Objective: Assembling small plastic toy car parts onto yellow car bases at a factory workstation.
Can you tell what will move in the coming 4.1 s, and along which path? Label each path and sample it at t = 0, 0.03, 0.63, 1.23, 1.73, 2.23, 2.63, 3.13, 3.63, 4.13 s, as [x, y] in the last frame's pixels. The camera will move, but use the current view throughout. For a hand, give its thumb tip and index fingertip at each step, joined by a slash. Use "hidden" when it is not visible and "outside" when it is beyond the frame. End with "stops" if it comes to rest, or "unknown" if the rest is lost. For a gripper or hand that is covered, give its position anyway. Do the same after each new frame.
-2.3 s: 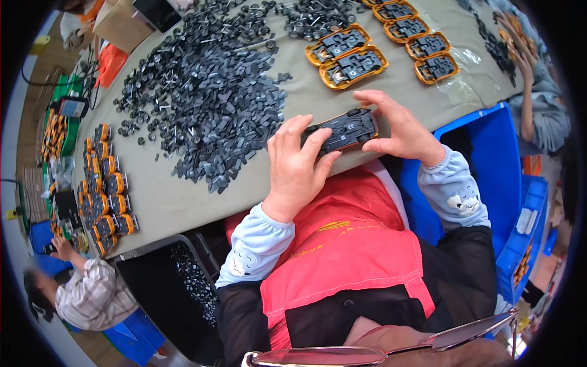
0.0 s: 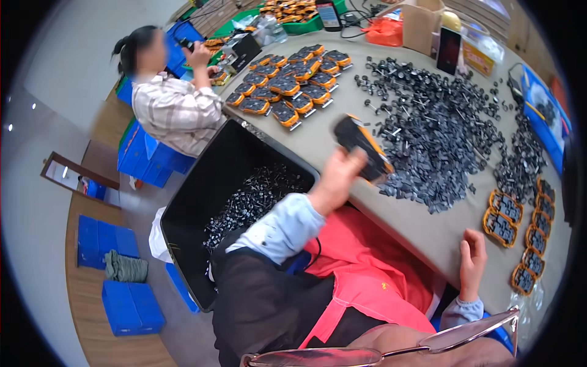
yellow toy car with black underside: [363, 149] [342, 137] [257, 103] hidden hidden hidden hidden hidden hidden hidden
open yellow toy car body with dark interior: [499, 228] [499, 228] [499, 228] [480, 239] [470, 246] [466, 242] [461, 241] [460, 244] [467, 244] [467, 244]
left hand: [372, 156]/[379, 150] [345, 139]/[352, 134] [260, 95]/[262, 103] [423, 199]/[426, 197] [444, 200]/[443, 198] [446, 204]/[447, 199] [446, 212]/[452, 215] [433, 231]/[442, 238] [431, 198]/[442, 199] [405, 116]/[402, 111]
right hand: [462, 244]/[465, 231] [465, 245]/[467, 235] [463, 240]/[463, 236] [481, 259]/[495, 241] [470, 268]/[483, 253] [467, 261]/[479, 239] [462, 259]/[474, 239] [460, 263]/[471, 241] [486, 184]/[488, 176] [508, 198]/[509, 191]

